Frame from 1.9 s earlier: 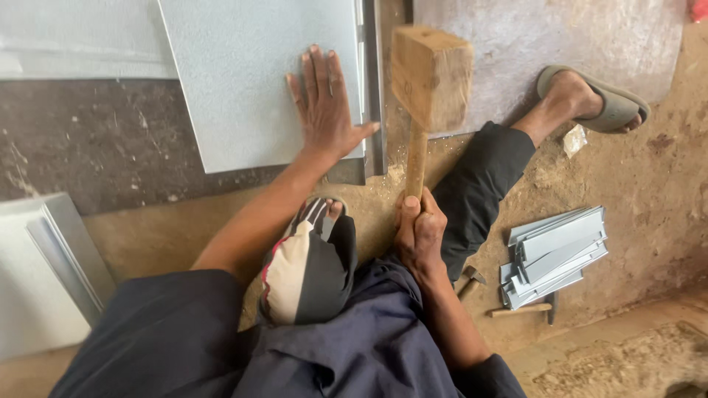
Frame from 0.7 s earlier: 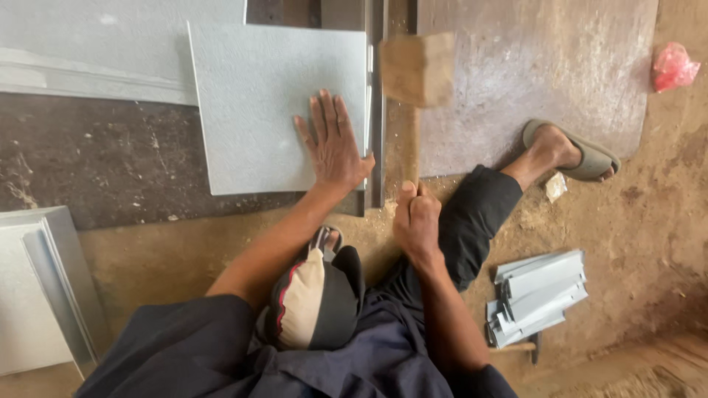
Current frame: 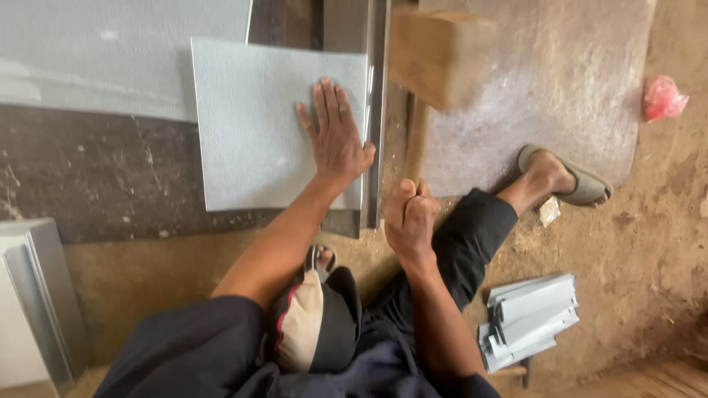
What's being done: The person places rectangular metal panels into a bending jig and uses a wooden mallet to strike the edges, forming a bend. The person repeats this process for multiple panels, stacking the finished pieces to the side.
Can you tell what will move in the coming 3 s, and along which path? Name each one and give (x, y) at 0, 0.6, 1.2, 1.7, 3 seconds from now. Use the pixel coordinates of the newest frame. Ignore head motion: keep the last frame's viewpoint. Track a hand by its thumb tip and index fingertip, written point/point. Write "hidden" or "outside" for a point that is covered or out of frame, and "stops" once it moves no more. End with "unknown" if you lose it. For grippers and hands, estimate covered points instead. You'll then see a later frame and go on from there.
wooden mallet: (435, 77) (446, 110) (399, 114) (448, 107) (419, 157)
left hand: (371, 141)/(334, 88) (366, 141)/(330, 84) (351, 138)/(323, 85) (348, 140)/(322, 85) (356, 154)/(352, 77)
right hand: (398, 179)/(396, 200) (415, 184)/(395, 204) (394, 182)/(377, 201) (398, 171)/(380, 187) (390, 215)/(377, 232)

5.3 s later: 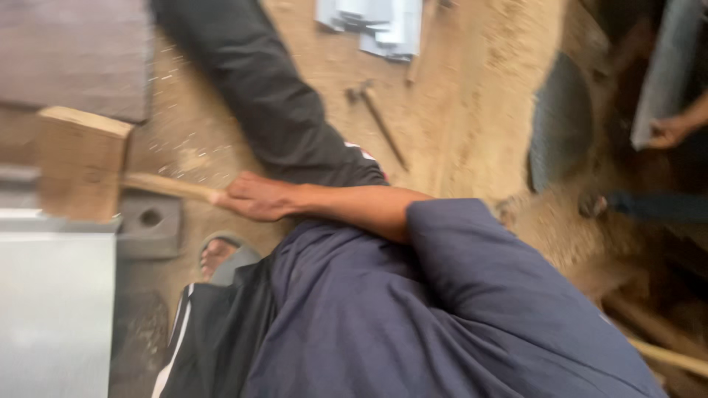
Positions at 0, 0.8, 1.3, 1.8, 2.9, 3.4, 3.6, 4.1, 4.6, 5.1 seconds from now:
wooden mallet: (102, 171) (140, 79) (121, 79) stops
right hand: (214, 201)/(247, 211) (166, 173)/(194, 158) outside (23, 260)/(8, 194) (161, 195)/(165, 197) (190, 181)/(191, 182) (205, 173)/(206, 175) (227, 146)/(232, 152) (220, 148)/(226, 154) (221, 147)/(223, 152)

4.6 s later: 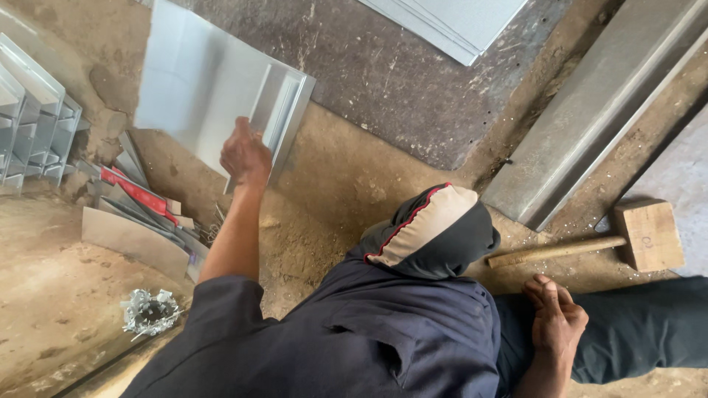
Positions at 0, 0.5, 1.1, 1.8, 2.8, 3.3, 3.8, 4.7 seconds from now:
galvanized metal panel: (212, 94) (236, 107) (315, 113) stops
galvanized metal panel: (454, 18) (454, 18) outside (589, 84) (573, 67) (557, 71) (556, 71) (572, 63)
left hand: (259, 135)/(249, 126) (283, 119)/(279, 121) (517, 26)/(525, 6) (486, 169)/(474, 174) (513, 179)/(522, 178) (632, 141)/(633, 67) (633, 143)/(630, 68) (609, 113)/(629, 74)
right hand: (551, 284)/(540, 282) (551, 285)/(541, 280) (556, 318)/(545, 309) (566, 195)/(555, 211) (575, 192)/(562, 195) (576, 191)/(562, 194) (577, 191)/(566, 197) (629, 123)/(659, 100)

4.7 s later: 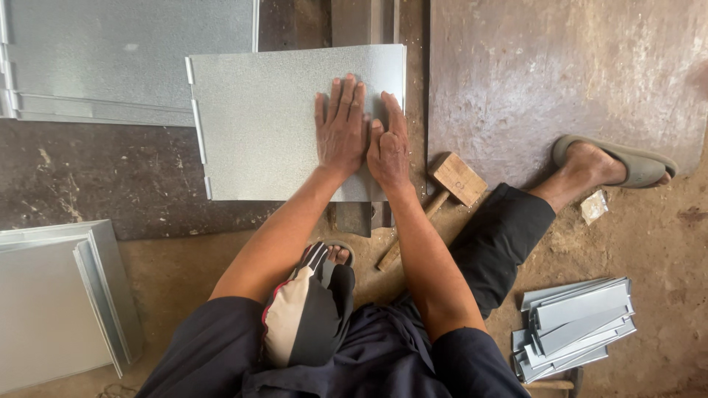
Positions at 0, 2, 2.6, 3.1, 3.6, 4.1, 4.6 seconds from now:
wooden mallet: (449, 190) (427, 208) (402, 219) (410, 182) (453, 184) (431, 143) (407, 108)
galvanized metal panel: (297, 125) hidden (316, 159) (296, 150) (293, 136) (294, 132) (293, 127)
right hand: (379, 122)/(386, 98) (408, 273)/(405, 278) (416, 293)/(413, 298) (413, 266)/(410, 277) (431, 259)/(421, 273) (418, 238)/(413, 245) (411, 212)/(410, 229)

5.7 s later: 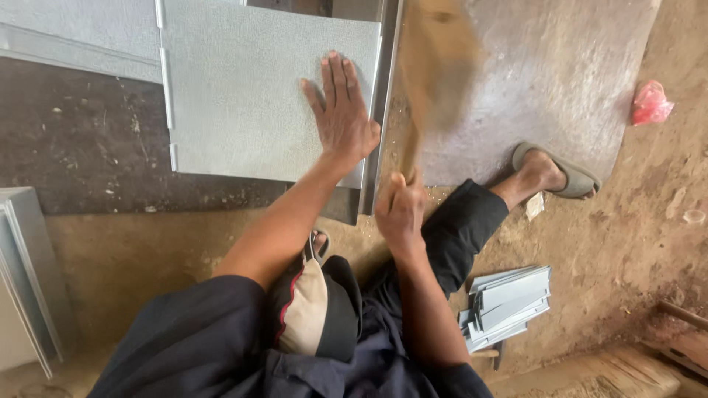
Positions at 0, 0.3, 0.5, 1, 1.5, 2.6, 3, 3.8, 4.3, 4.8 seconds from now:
wooden mallet: (436, 77) (504, 81) (459, 33) (418, 83) (415, 74) (428, 103) (447, 143) (405, 180) (406, 184) (426, 181)
left hand: (375, 113)/(342, 57) (367, 123)/(342, 63) (373, 113)/(342, 53) (371, 117)/(347, 58) (364, 119)/(343, 61) (364, 116)/(342, 63) (339, 98)/(343, 67) (335, 95)/(339, 67) (337, 94)/(340, 64) (301, 48)/(282, 9)
right hand: (396, 163)/(394, 178) (408, 156)/(402, 173) (427, 151)/(406, 170) (404, 157)/(385, 176) (404, 147)/(386, 168) (402, 171)/(385, 187) (394, 195)/(378, 213) (387, 245)/(370, 265) (385, 249)/(372, 268) (387, 218)/(380, 224)

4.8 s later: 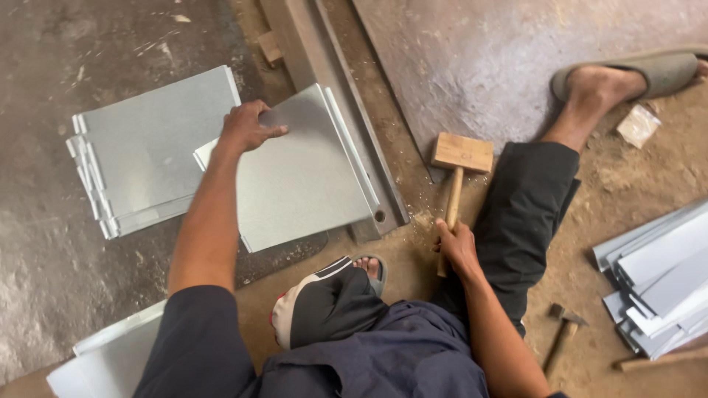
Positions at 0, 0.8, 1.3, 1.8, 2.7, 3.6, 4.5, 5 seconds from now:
galvanized metal panel: (293, 171) (311, 169) (310, 183) (301, 165) (303, 166) (298, 167) (289, 177) (295, 169)
left hand: (288, 131)/(268, 115) (311, 227)/(319, 221) (324, 237)/(332, 233) (356, 162)/(338, 141) (369, 142)/(322, 118) (365, 144)/(320, 119) (337, 152)/(323, 132) (342, 181)/(361, 131)
right hand: (440, 220)/(443, 229) (408, 187)/(398, 196) (391, 196)/(388, 205) (391, 190)/(389, 198) (393, 198)/(391, 205) (371, 151)/(366, 134) (355, 147)/(347, 128) (434, 217)/(454, 208)

